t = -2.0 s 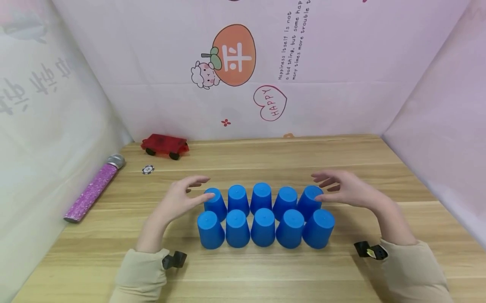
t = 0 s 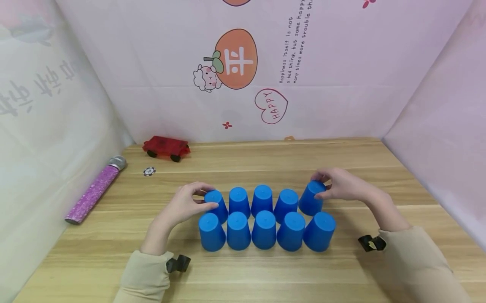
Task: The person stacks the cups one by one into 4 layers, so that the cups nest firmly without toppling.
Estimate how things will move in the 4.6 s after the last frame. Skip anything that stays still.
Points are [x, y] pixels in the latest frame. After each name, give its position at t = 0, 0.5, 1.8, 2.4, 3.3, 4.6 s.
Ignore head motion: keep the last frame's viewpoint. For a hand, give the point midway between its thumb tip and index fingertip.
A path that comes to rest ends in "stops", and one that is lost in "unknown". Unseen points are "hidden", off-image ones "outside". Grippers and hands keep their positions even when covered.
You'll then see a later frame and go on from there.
blue plastic cup: [312, 198] [307, 187] [276, 177] stops
blue plastic cup: [216, 205] [216, 205] [216, 205] [216, 205] [216, 204] [210, 189]
right hand: [319, 191] [312, 178] [280, 168] [276, 170] [283, 164] [304, 183]

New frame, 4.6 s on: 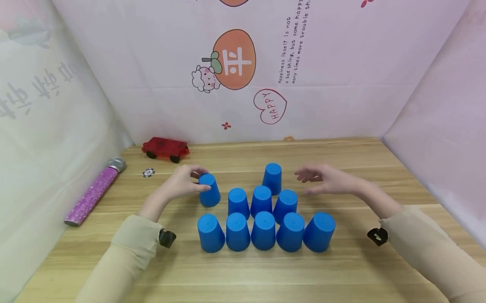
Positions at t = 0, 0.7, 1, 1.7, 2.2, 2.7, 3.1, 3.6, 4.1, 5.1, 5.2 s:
blue plastic cup: [209, 190] [220, 182] [225, 179] [243, 178] [249, 179] stops
blue plastic cup: [286, 205] [286, 205] [286, 205] [286, 205] [286, 205] [286, 205] [285, 205] [288, 204] [295, 198] [296, 180] [295, 180]
left hand: [214, 179] [225, 171] [230, 168] [249, 168] [256, 170] [259, 170] [258, 168] [247, 163] [234, 163] [223, 186] [225, 189]
right hand: [303, 184] [296, 197] [294, 199] [291, 199] [290, 200] [290, 199] [290, 200] [292, 199] [301, 192] [301, 172] [299, 172]

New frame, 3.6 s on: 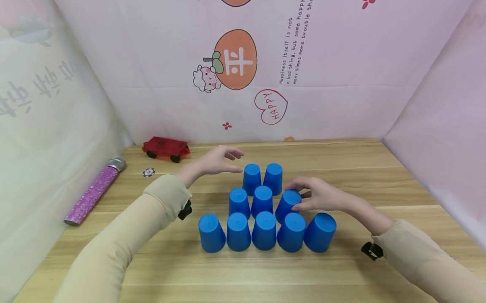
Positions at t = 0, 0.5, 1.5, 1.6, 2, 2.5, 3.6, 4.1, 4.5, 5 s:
blue plastic cup: [289, 205] [296, 199] [297, 181] [296, 180] stops
blue plastic cup: [239, 202] [239, 202] [239, 202] [239, 202] [239, 202] [239, 202] [239, 202] [236, 201] [232, 199] [226, 190]
left hand: [248, 163] [235, 163] [224, 186] [226, 189] [230, 191] [236, 192] [244, 195] [242, 194] [236, 189] [229, 179]
right hand: [293, 199] [302, 192] [302, 172] [300, 172] [297, 172] [297, 172] [298, 170] [301, 165] [310, 168] [320, 178]

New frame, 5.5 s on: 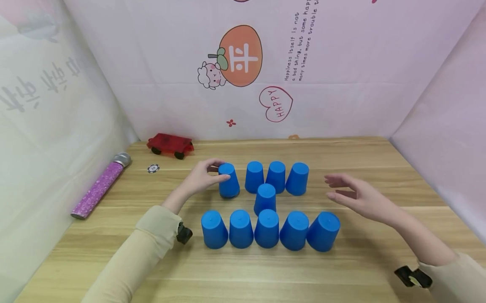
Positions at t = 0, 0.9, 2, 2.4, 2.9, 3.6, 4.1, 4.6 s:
blue plastic cup: [324, 231] [324, 231] [323, 232] [323, 232] [325, 228] [336, 195] [325, 155] [298, 149]
left hand: [232, 169] [238, 169] [238, 169] [233, 168] [215, 169] [194, 186] [189, 191] [201, 199]
right hand: [331, 186] [331, 217] [331, 224] [330, 224] [332, 219] [347, 184] [336, 145] [304, 138]

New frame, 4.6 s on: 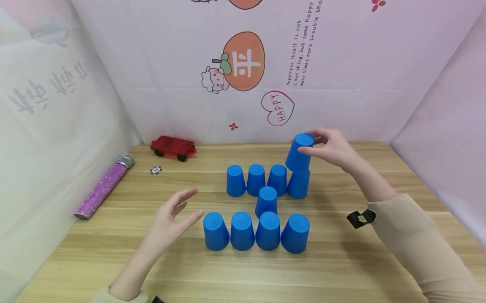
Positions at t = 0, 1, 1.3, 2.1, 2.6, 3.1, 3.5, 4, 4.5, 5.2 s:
blue plastic cup: [216, 231] [216, 231] [216, 231] [215, 228] [209, 206] [209, 180] [218, 167] [231, 158] [239, 159] [244, 158]
left hand: [204, 200] [222, 220] [222, 220] [219, 217] [213, 195] [212, 168] [221, 154] [235, 145] [244, 147] [250, 147]
right hand: [306, 142] [297, 149] [298, 149] [304, 147] [320, 150] [324, 181] [322, 204] [312, 218] [304, 222] [302, 223]

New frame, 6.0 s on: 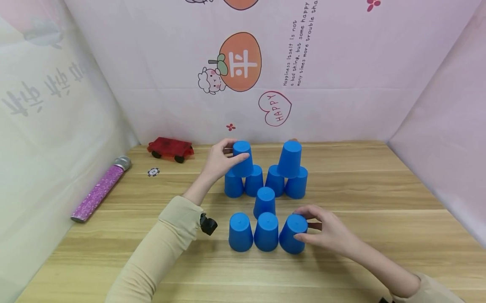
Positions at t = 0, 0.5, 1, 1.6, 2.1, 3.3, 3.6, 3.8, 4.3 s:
blue plastic cup: [295, 232] [298, 228] [312, 213] [330, 181] [329, 142] [271, 131] [267, 140] [267, 146] [266, 155]
left hand: [247, 148] [243, 148] [229, 150] [211, 166] [203, 177] [238, 209] [243, 213] [246, 217] [247, 220]

